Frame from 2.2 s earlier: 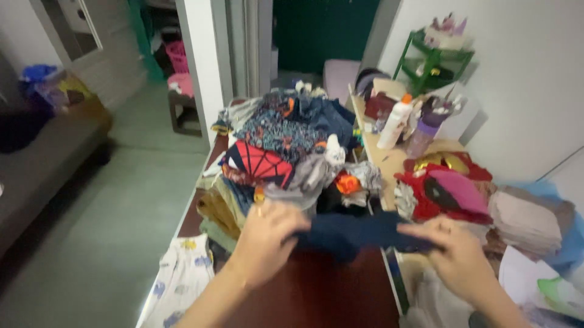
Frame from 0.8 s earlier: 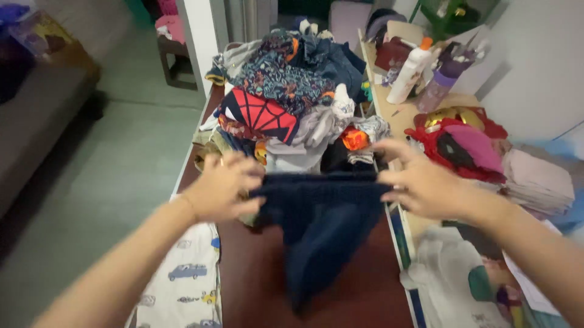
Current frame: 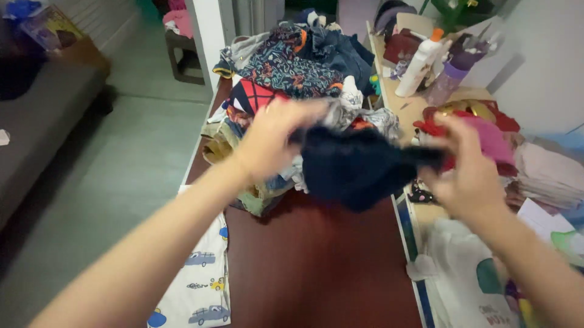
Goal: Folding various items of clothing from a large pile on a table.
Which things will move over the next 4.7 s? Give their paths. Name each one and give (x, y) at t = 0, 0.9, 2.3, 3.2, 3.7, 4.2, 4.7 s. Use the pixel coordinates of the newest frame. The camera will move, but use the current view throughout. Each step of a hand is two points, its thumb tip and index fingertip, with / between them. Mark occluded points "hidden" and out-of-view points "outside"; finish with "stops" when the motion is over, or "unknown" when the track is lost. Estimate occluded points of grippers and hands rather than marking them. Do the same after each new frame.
navy pants with brown label: (356, 169) (329, 248) (342, 249) (372, 203) (369, 184) (366, 196) (362, 209)
dark patterned shirt with orange collar: (283, 66) (283, 66) (283, 66) (283, 66) (283, 66) (283, 66) (319, 73)
left hand: (300, 147)/(322, 120) (302, 232)/(291, 228) (309, 243)/(298, 249) (340, 198)/(335, 180) (359, 202)/(362, 185) (243, 91)/(237, 84) (285, 106)/(305, 118)
right hand: (417, 172)/(428, 136) (359, 245)/(374, 245) (376, 254)/(385, 261) (397, 203)/(409, 195) (372, 186)/(376, 176) (267, 89)/(279, 57) (339, 64)/(330, 64)

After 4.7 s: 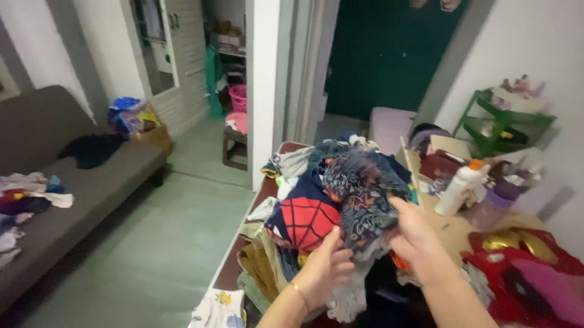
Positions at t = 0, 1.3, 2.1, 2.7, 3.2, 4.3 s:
dark patterned shirt with orange collar: (365, 200) outside outside outside outside outside
left hand: (331, 234)/(350, 245) outside outside outside outside outside
right hand: (387, 200)/(377, 197) outside outside outside outside outside

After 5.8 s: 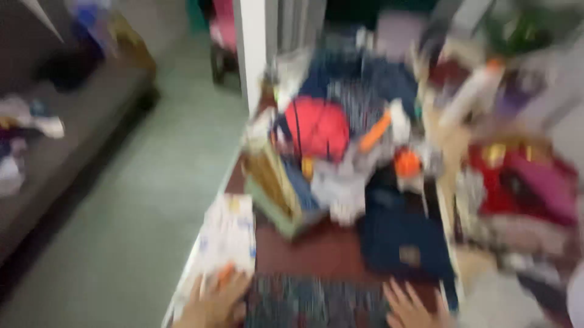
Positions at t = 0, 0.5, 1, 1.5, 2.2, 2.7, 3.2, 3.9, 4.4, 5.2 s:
dark patterned shirt with orange collar: (315, 301) (315, 301) (315, 301) (315, 301) outside outside outside outside (472, 318) outside
dark patterned shorts with orange trim: (360, 111) (360, 111) (331, 209) outside (264, 322) hidden hidden hidden hidden hidden
left hand: (240, 309)/(248, 274) (321, 138)/(323, 116) (331, 208)/(329, 196) (240, 305)/(244, 298) (235, 321)/outside outside/(379, 327) outside/(382, 319) (381, 325)/(370, 289) (464, 300)/(462, 288) outside
right hand: (391, 315)/(384, 291) (350, 148)/(370, 120) (335, 261)/(330, 247) (276, 317)/(277, 307) outside/(251, 313) outside outside outside outside outside

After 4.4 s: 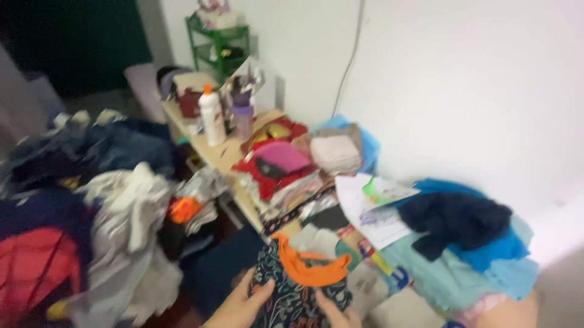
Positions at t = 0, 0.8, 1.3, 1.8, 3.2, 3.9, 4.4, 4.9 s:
dark patterned shirt with orange collar: (297, 287) (355, 208) (348, 211) stops
navy and red Spider-Man shirt: (41, 260) (41, 260) (41, 260) (7, 267) outside outside outside outside
left hand: (275, 289)/(273, 277) (346, 209)/(343, 197) (222, 210)/(220, 194) outside outside outside outside outside/(268, 299)
right hand: (330, 303)/(334, 288) (377, 209)/(394, 198) (245, 175)/(247, 165) (18, 289)/(50, 285) outside outside outside/(285, 313) (355, 237)/(357, 236)

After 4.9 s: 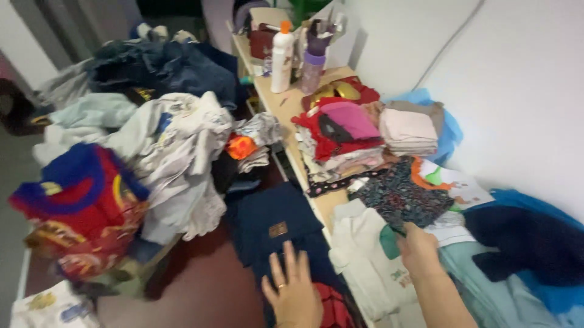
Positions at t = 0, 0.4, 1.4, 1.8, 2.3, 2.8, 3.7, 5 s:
dark patterned shirt with orange collar: (404, 194) (402, 186) (298, 288) (302, 295) (300, 290) (296, 286) (246, 255) (246, 255)
navy and red Spider-Man shirt: (306, 287) (308, 289) hidden hidden outside outside hidden hidden
red shirt with blue collar: (82, 210) (82, 210) (82, 210) (82, 210) (82, 210) (82, 210) (82, 210) (66, 282)
left hand: (311, 287)/(301, 253) (297, 290)/(253, 267) (289, 306)/(279, 281) (284, 292)/(280, 277) (274, 271)/(280, 255) (257, 278)/(245, 278) (290, 294)/(285, 264) (12, 304)/(50, 297)
right hand: (406, 222)/(407, 222) (425, 191)/(418, 189) (322, 275)/(320, 273) (324, 267)/(330, 262) (327, 274)/(341, 259) (324, 276)/(342, 259) (300, 316)/(309, 271) (48, 254)/(58, 245)

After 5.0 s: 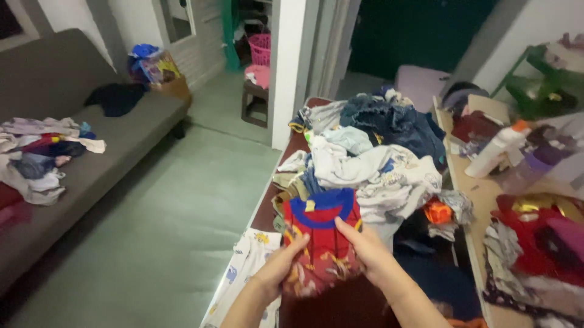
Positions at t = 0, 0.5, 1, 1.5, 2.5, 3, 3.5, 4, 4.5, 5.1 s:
red shirt with blue collar: (321, 241) outside outside outside stops
white printed garment: (406, 178) (406, 178) (406, 178) (406, 178) (399, 171) (415, 144) (426, 172) stops
light grey pants with brown patch: (345, 166) (345, 166) (345, 166) (345, 166) (345, 166) (345, 166) (336, 156) (411, 104) (416, 146) outside
left hand: (303, 236)/(304, 244) (419, 327)/(413, 307) outside unknown
right hand: (339, 221)/(332, 217) outside outside outside (410, 177)/(408, 164) (452, 124)/(453, 115) (342, 174)/(341, 160) (482, 25)/(448, 30) (524, 77)/(481, 63) outside

